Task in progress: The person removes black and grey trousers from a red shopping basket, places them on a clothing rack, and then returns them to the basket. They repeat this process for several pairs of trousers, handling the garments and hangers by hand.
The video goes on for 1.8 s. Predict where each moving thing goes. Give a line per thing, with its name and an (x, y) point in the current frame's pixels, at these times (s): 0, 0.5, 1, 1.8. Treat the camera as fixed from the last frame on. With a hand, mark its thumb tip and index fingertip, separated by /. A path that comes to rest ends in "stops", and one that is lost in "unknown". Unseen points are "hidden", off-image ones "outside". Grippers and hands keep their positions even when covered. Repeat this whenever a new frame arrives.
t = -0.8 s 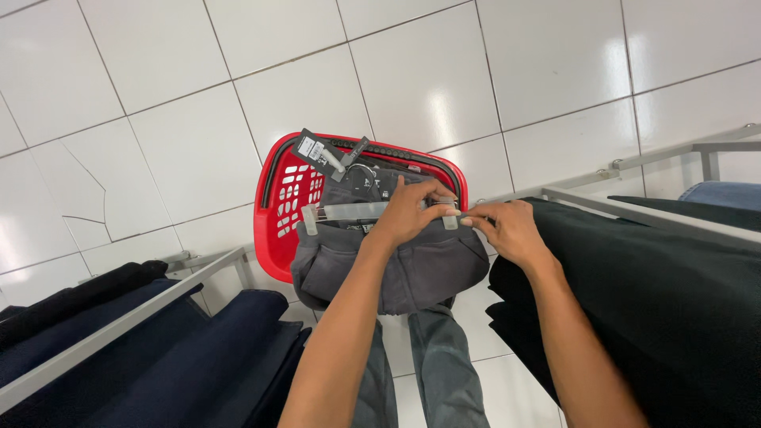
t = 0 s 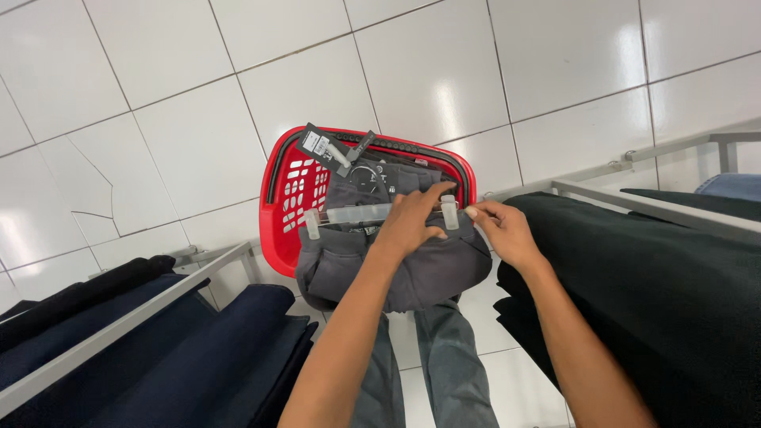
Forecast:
left hand: (448, 238)/(452, 186) (439, 227)/(445, 188) (435, 220)/(439, 188) (334, 259)/(318, 221)
right hand: (468, 210)/(464, 210) (432, 209)/(433, 199) (433, 206)/(436, 199) (447, 208)/(440, 207)

